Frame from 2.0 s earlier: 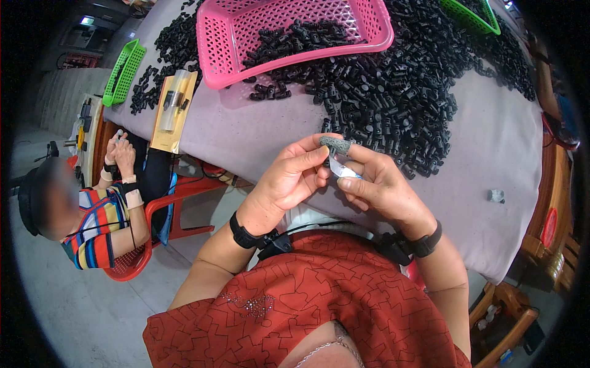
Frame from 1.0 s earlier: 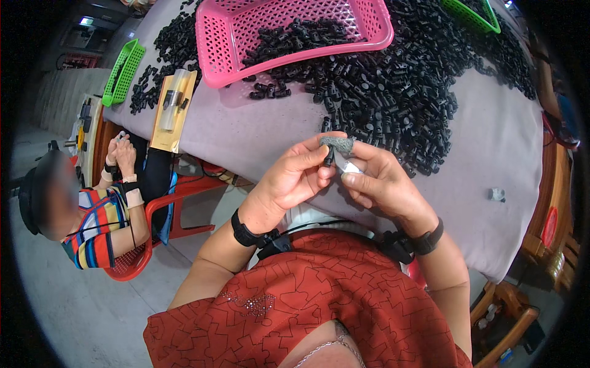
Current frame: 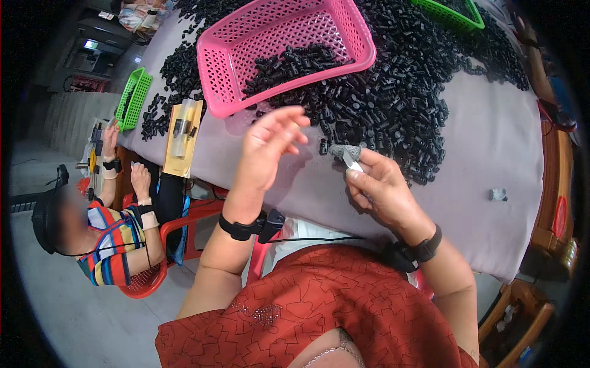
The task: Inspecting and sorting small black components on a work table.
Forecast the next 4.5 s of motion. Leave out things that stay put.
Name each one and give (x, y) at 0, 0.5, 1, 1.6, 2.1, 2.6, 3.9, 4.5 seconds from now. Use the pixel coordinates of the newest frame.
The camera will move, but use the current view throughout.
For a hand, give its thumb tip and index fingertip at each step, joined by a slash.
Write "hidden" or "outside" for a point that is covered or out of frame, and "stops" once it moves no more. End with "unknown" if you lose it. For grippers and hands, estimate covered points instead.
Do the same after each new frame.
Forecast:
small metal trimming blade: (353, 165) (351, 166) (346, 176) (341, 184) (340, 184) (340, 190) (351, 169) (341, 187)
small black cylindrical component: (324, 146) (324, 151) (318, 156) (328, 171) (327, 173) (326, 173) (312, 161) (326, 168)
left hand: (291, 126)/(296, 108) (325, 156)/(325, 143) (309, 153)/(318, 138) (319, 164)/(332, 147) (318, 167)/(333, 150) (319, 169)/(333, 150) (300, 156)/(315, 148) (315, 164)/(330, 144)
right hand: (347, 171)/(343, 169) (346, 175)/(336, 164) (344, 182)/(334, 154) (340, 192)/(327, 165) (340, 192)/(327, 172) (339, 197)/(324, 172) (346, 178)/(335, 155) (339, 196)/(328, 163)

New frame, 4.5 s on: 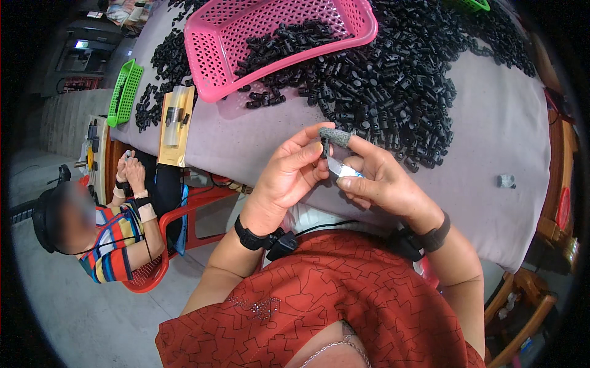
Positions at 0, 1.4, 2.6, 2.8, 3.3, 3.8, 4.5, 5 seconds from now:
small metal trimming blade: (342, 169) (348, 151) (343, 156) (346, 148) (362, 140) (385, 152) (472, 129) (461, 128)
pink plastic basket: (278, 33) (278, 33) (235, 75) (232, 88) (246, 57) (261, 25) stops
small black cylindrical component: (324, 149) (279, 10) hidden hidden hidden hidden hidden hidden
left hand: (313, 145)/(328, 124) (290, 79)/(283, 52) (231, 127)/(219, 118) (221, 148)/(210, 139) (250, 106)/(237, 99) (290, 73)/(277, 55) (410, 108)/(403, 63) (400, 92)/(388, 62)
right hand: (340, 180)/(327, 144) (345, 162)/(332, 147) (339, 168)/(334, 166) (343, 160)/(336, 157) (358, 147)/(350, 142) (379, 158)/(374, 153) (466, 130)/(465, 133) (454, 132)/(453, 132)

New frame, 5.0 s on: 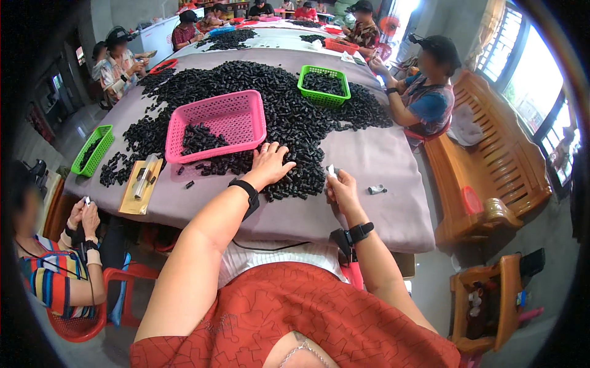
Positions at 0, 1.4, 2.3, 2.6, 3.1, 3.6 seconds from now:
left hand: (292, 165)/(285, 149) (295, 185)/(296, 162) (274, 186)/(277, 168) (270, 211)/(268, 196) (268, 191)/(263, 186) (259, 199)/(255, 189)

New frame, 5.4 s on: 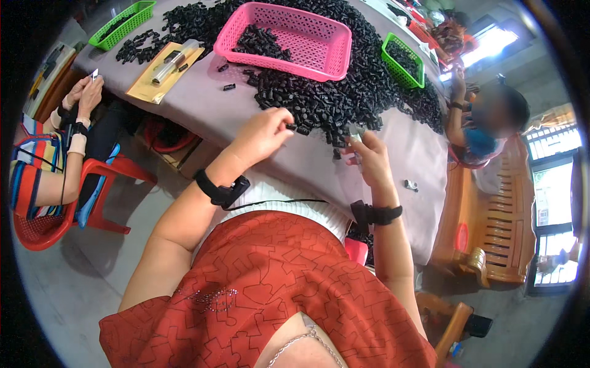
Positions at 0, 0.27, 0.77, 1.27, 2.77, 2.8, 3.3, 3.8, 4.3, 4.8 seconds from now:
small metal trimming blade: (356, 139) (347, 143) (329, 152) (319, 158) (322, 164) (323, 164) (327, 161) (330, 156) (322, 163) (320, 163)
small black cylindrical component: (302, 131) (302, 131) (291, 130) (314, 141) (313, 154) (313, 154) (314, 152) (306, 146) (311, 149) (311, 154)
left hand: (290, 132)/(288, 122) (295, 137)/(297, 128) (289, 132)/(288, 128) (305, 141)/(313, 139) (308, 146)/(318, 151) (308, 146)/(317, 151) (307, 145)/(314, 147) (301, 138)/(311, 134) (305, 143)/(314, 138) (307, 146)/(315, 138)
right hand: (351, 138)/(346, 135) (343, 142)/(338, 139) (328, 157)/(325, 149) (318, 163)/(318, 136) (322, 168)/(315, 144) (323, 168)/(315, 145) (325, 164)/(317, 151) (327, 162)/(320, 146) (322, 168)/(317, 141) (319, 168)/(312, 145)

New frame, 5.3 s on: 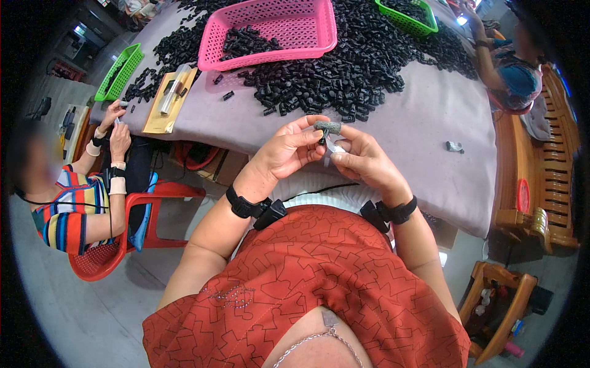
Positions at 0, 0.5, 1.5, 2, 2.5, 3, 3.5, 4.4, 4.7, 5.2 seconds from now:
small metal trimming blade: (335, 147) (334, 148) (349, 130) (351, 126) (349, 126) (349, 126) (340, 141) (339, 140) (346, 133) (346, 133)
small black cylindrical component: (323, 138) (323, 139) (314, 112) hidden hidden hidden hidden hidden hidden hidden
small black cylindrical component: (228, 95) (228, 95) (228, 95) (228, 95) (232, 93) (296, 105) (328, 126) (331, 135) (323, 125) (324, 123)
left hand: (316, 131)/(326, 119) (316, 131)/(326, 119) (303, 107)/(311, 99) (237, 64)/(236, 58) (235, 96)/(229, 92) (289, 98)/(295, 92) (319, 121)/(327, 114) (321, 126)/(332, 118) (316, 119)/(325, 112) (314, 115)/(325, 110)
right hand: (334, 152)/(323, 133) (333, 153)/(322, 132) (344, 134)/(338, 132) (346, 131)/(344, 133) (346, 131)/(345, 135) (345, 134)/(342, 133) (339, 147)/(331, 117) (338, 145)/(326, 127) (342, 138)/(333, 118) (343, 135)/(334, 121)

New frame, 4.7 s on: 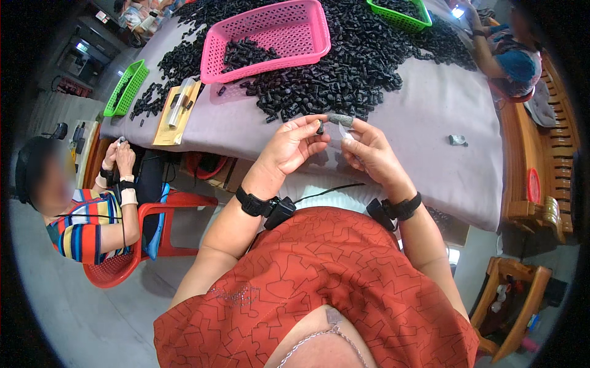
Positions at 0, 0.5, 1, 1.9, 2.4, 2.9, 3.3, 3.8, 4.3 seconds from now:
small metal trimming blade: (346, 134) (346, 134) (336, 147) (339, 145) (339, 145) (339, 143) (348, 128) stops
small black cylindrical component: (320, 128) (321, 126) (326, 132) (327, 137) (328, 137) (326, 134) (277, 40) hidden hidden
left hand: (316, 123)/(324, 116) (313, 120)/(324, 114) (320, 126)/(330, 116) (321, 129)/(332, 119) (321, 131)/(333, 120) (318, 127)/(330, 117) (267, 47)/(273, 38) (313, 119)/(313, 115) (310, 125)/(308, 116)
right hand: (341, 140)/(332, 121) (342, 137)/(333, 124) (336, 150)/(326, 125) (337, 148)/(326, 130) (337, 147)/(326, 130) (337, 146)/(325, 129) (346, 135)/(342, 133) stops

